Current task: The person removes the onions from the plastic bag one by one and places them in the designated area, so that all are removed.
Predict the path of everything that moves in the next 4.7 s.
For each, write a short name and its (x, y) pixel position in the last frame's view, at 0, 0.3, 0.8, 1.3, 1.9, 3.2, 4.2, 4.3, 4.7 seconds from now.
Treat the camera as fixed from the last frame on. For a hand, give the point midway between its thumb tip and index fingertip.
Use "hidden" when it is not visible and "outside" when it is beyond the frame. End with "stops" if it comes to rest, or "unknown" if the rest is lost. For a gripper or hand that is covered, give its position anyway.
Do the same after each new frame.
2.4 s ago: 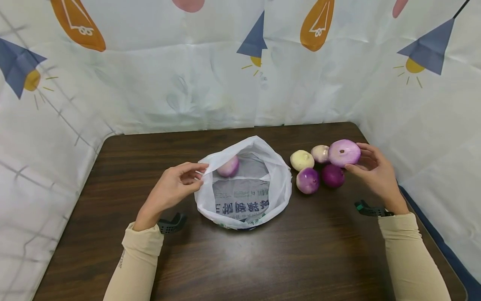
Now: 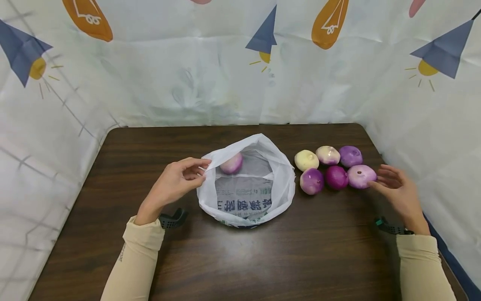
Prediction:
right hand: (373, 175) (375, 172) (361, 169) (341, 166) (316, 164) (277, 163) (252, 163) (249, 163) (240, 164)

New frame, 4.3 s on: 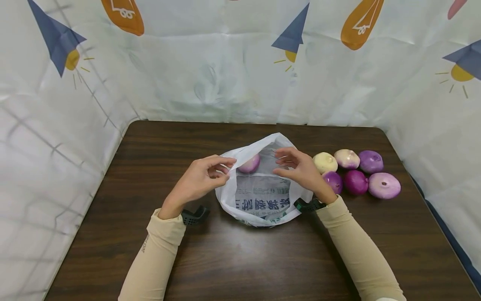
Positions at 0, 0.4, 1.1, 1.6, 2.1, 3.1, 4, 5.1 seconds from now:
round pale pink onion: (249, 162) (249, 162) (249, 162) (245, 159) (247, 162) (266, 168) (301, 178) (322, 202)
right hand: (269, 162) (259, 162) (247, 159) (241, 156) (245, 160) (266, 170) (303, 179) (325, 205)

